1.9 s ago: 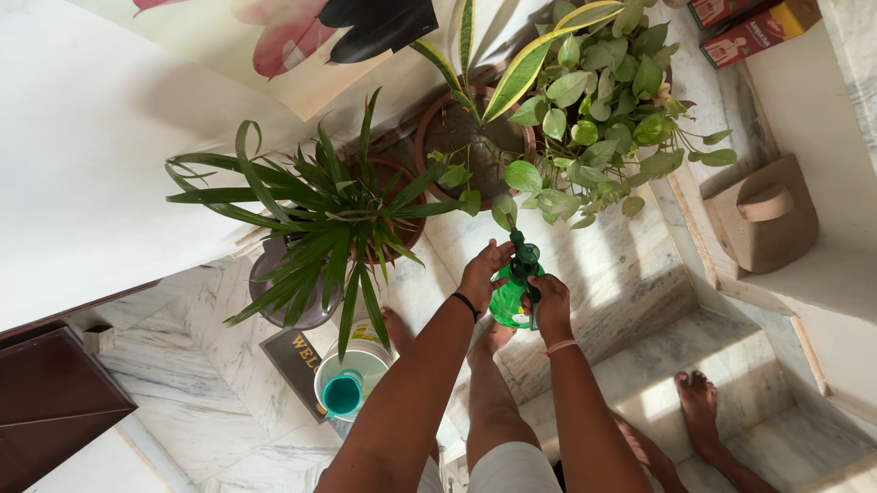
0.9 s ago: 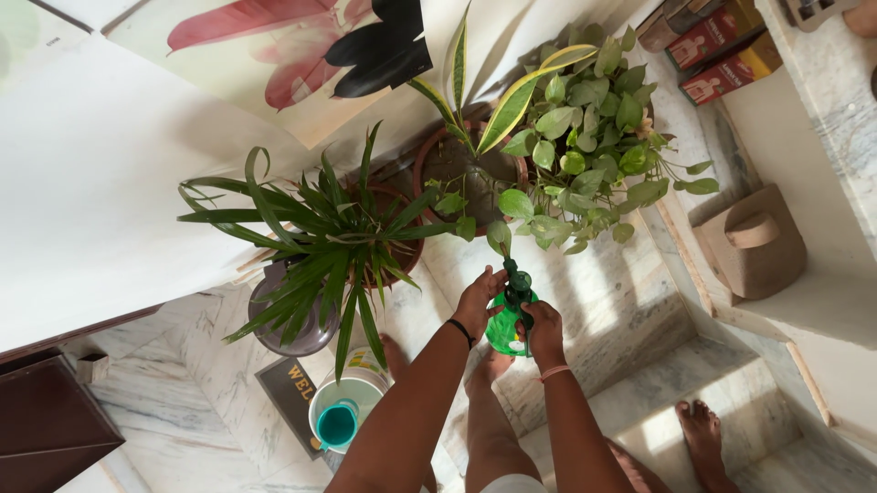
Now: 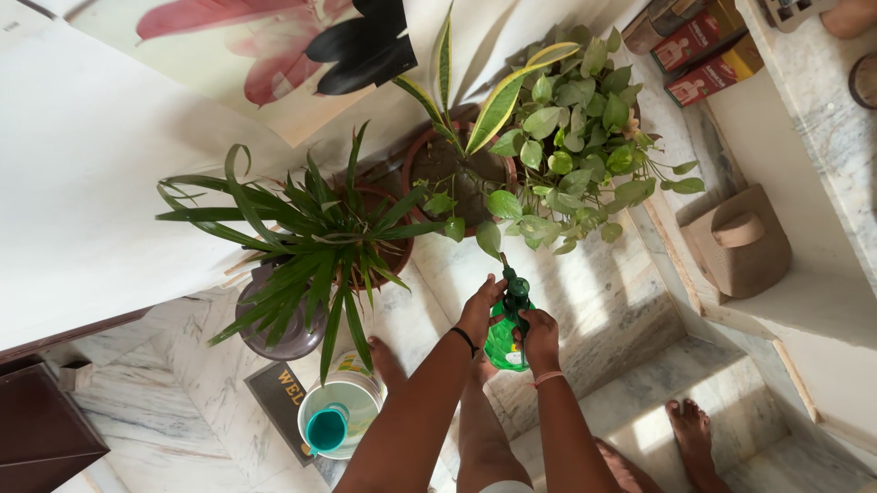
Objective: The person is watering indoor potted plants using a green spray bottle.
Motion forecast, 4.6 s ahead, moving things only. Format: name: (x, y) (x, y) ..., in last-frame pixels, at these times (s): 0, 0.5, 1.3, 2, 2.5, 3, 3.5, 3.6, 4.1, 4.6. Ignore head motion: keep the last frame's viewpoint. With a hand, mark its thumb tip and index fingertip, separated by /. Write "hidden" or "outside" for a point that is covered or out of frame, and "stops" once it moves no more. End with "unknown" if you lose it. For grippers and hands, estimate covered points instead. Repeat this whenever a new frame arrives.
green spray bottle: (511, 326) (501, 320) (501, 311) stops
left hand: (490, 277)/(507, 282) (473, 277)/(491, 278) (479, 266)/(496, 268) (481, 248)/(489, 250) (483, 238)/(490, 242) (489, 237)/(488, 242) (467, 254)/(470, 255) (457, 282)/(460, 278) (409, 427)/(415, 423) (413, 443)/(419, 443)
right hand: (523, 311)/(520, 321) (511, 309)/(511, 321) (511, 298)/(510, 310) (515, 302)/(511, 312) (514, 306)/(513, 317) (514, 305)/(515, 314) (512, 301)/(513, 313) (511, 300)/(512, 312) stops

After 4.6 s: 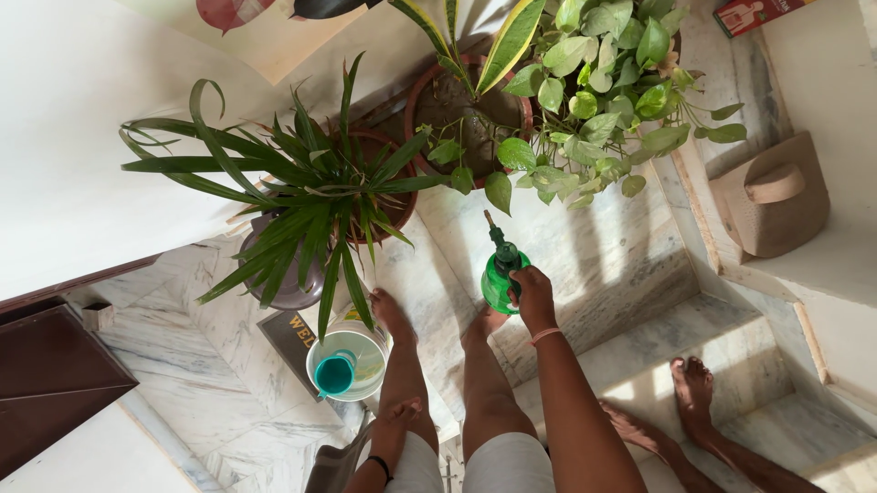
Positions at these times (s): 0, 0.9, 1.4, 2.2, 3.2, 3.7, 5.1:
left hand: (414, 403)/(420, 402) (461, 266)/(466, 260) (499, 237)/(501, 223) (512, 226)/(513, 214) (492, 218)/(493, 213) (499, 198)/(496, 208) (518, 193)/(517, 203)
right hand: (513, 270)/(518, 283) (516, 266)/(517, 277) (513, 256)/(508, 265) (524, 245)/(516, 253) (522, 256)/(516, 264) (517, 269)/(516, 278) (529, 266)/(526, 280)

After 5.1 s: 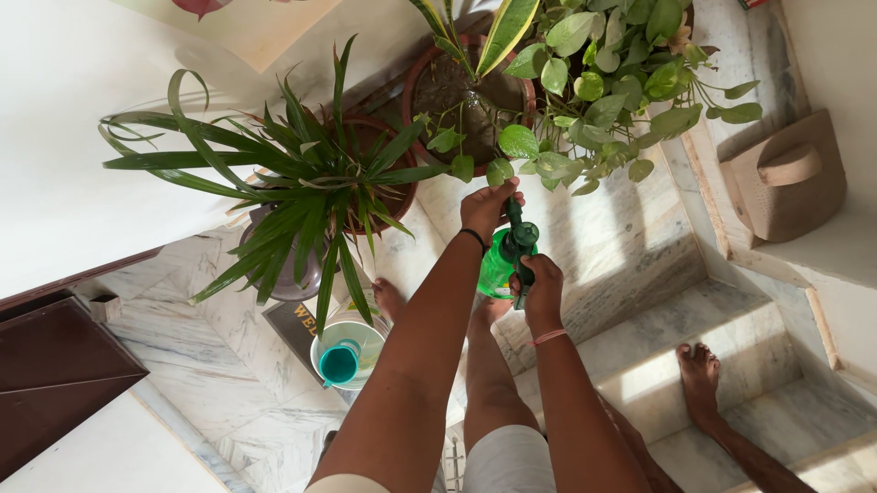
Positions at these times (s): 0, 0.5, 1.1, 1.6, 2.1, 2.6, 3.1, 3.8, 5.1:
left hand: (515, 180)/(514, 191) (514, 176)/(521, 181) (493, 210)/(500, 210) (509, 214)/(504, 198) (505, 230)/(502, 213) (504, 234)/(502, 214) (499, 234)/(500, 217) (495, 231)/(496, 214) (497, 228)/(494, 208)
right hand: (526, 256)/(523, 271) (531, 255)/(527, 268) (517, 244)/(513, 252) (514, 235)/(508, 242) (513, 250)/(508, 249) (512, 250)/(506, 257) (512, 251)/(504, 256) (509, 250)/(502, 256) (507, 241)/(507, 256)

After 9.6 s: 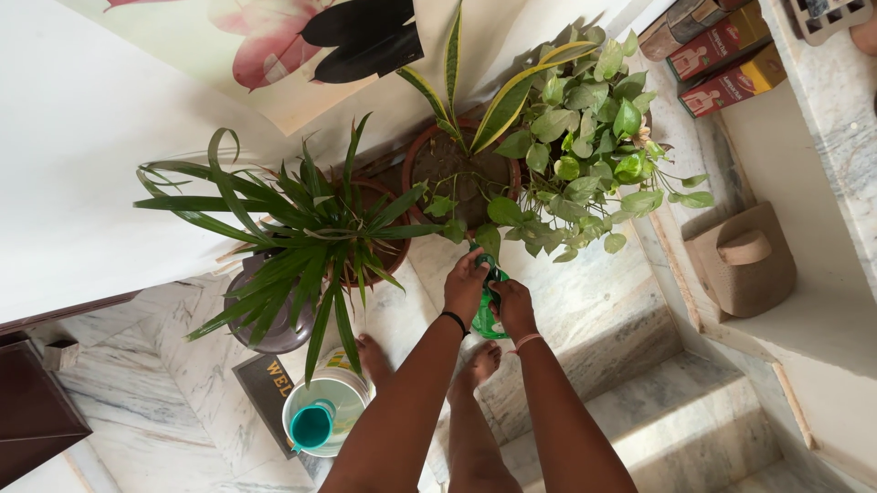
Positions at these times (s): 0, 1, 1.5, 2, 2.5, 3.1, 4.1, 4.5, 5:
green spray bottle: (488, 300) (516, 301) (577, 259) (600, 262) (605, 249) (602, 233) (628, 252) (648, 234) (644, 207)
left hand: (485, 264)/(482, 249) (513, 274)/(519, 251) (588, 234)/(596, 210) (609, 219)/(611, 201) (613, 207)/(618, 190) (607, 195)/(608, 177) (641, 212)/(634, 197) (666, 192)/(658, 177) (646, 167)/(644, 152)
right hand: (495, 281)/(492, 293) (528, 283)/(519, 292) (597, 244)/(588, 259) (619, 238)/(613, 256) (621, 227)/(613, 241) (616, 210)/(611, 226) (644, 231)/(635, 243) (663, 213)/(653, 226) (659, 182)/(651, 195)

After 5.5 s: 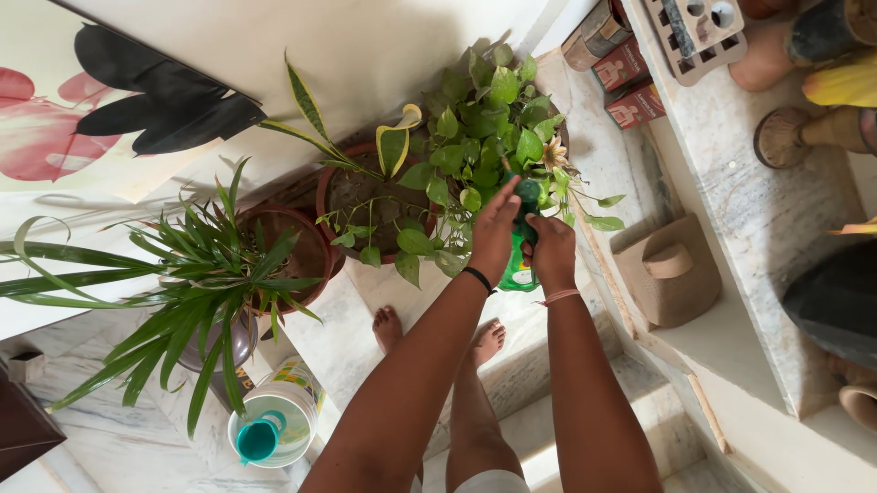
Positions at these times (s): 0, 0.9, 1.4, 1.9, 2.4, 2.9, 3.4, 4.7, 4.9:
green spray bottle: (521, 244) (483, 227) (491, 231) (514, 271) (529, 308) (526, 320) (512, 321) (521, 291) (527, 285)
left hand: (516, 199)/(516, 177) (472, 182)/(465, 158) (482, 196)/(475, 165) (505, 244)/(506, 209) (522, 298)/(531, 250) (520, 307)/(533, 265) (509, 305)/(528, 266) (522, 264)/(533, 230) (538, 259)/(542, 225)
right hand: (534, 213)/(528, 230) (488, 192)/(479, 204) (499, 198)/(489, 211) (525, 242)/(518, 257) (542, 283)/(536, 298) (541, 299)/(530, 304) (528, 298)/(520, 313) (537, 269)/(527, 278) (543, 264)/(534, 275)

